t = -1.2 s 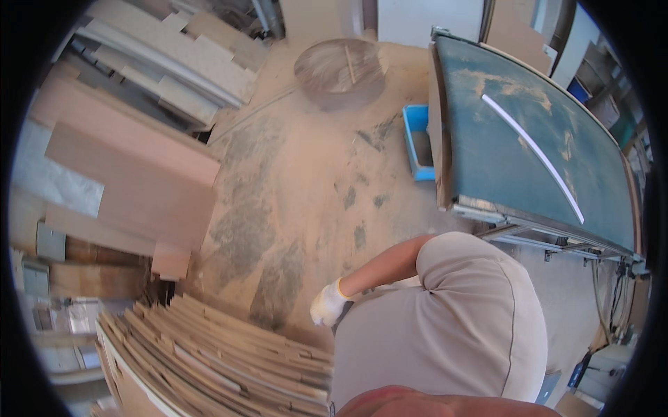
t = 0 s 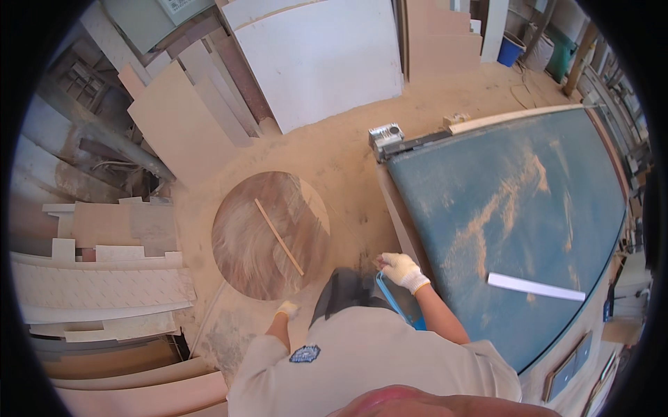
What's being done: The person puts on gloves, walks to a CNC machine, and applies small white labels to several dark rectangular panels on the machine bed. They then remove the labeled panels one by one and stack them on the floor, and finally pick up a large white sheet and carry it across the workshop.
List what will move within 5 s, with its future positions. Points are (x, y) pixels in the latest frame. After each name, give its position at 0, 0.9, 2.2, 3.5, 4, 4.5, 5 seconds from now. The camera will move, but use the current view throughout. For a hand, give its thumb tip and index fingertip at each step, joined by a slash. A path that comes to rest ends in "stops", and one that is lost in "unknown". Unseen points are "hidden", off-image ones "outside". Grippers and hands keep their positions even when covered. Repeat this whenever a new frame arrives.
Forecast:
large white rectangular sheet: (324, 60) (324, 60) (306, 66) (305, 76) (318, 65) (328, 38) (332, 31)
left hand: (302, 307)/(300, 308) (250, 66)/(252, 67) (228, 43)/(226, 52) (225, 46)/(220, 56) (244, 23)/(239, 28) outside outside
right hand: (386, 265)/(383, 259) (376, 129)/(375, 134) (324, 9)/(322, 5) (328, 16)/(333, 15) (355, 3)/(361, 2) outside outside

